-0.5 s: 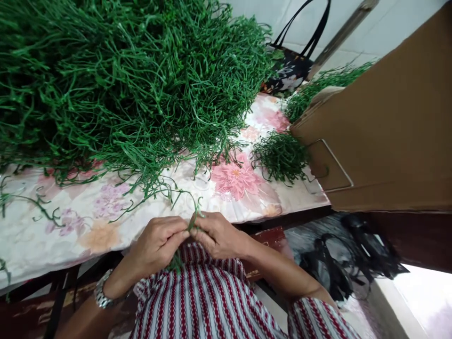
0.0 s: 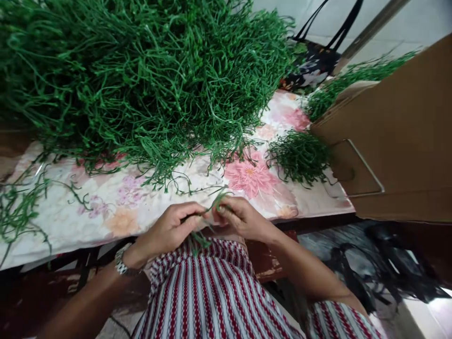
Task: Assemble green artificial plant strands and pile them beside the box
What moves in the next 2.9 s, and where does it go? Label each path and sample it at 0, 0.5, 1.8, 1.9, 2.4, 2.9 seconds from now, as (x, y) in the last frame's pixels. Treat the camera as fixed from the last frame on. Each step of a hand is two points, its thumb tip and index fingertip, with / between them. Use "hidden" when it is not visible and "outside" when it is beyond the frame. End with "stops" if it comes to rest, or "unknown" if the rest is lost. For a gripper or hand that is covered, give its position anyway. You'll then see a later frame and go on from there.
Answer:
green artificial plant strand: (210, 211) (203, 215) (206, 239) (205, 245) (190, 205) (203, 199)
left hand: (199, 219)/(206, 224) (199, 217)/(203, 212) (200, 248)/(188, 260) (197, 254)/(185, 268) (191, 210)/(190, 221) (200, 204)/(205, 205)
right hand: (217, 210)/(217, 218) (199, 217)/(202, 220) (207, 251)/(221, 247) (208, 257)/(221, 253) (203, 213)/(206, 222) (199, 212)/(199, 214)

